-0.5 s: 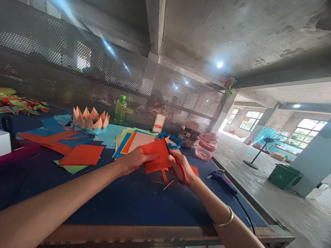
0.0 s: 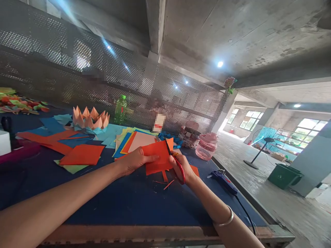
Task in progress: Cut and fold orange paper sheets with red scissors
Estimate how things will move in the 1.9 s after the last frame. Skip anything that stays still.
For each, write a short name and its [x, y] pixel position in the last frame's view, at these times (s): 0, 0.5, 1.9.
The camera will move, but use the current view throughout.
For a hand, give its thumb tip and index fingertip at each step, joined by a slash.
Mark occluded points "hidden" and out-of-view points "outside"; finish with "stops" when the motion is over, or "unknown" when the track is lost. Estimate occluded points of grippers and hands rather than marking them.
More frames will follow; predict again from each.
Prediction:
orange paper sheet: [157, 156] [154, 150] [134, 163]
left hand: [161, 159]/[164, 153] [159, 151]/[157, 152] [135, 165]/[133, 158]

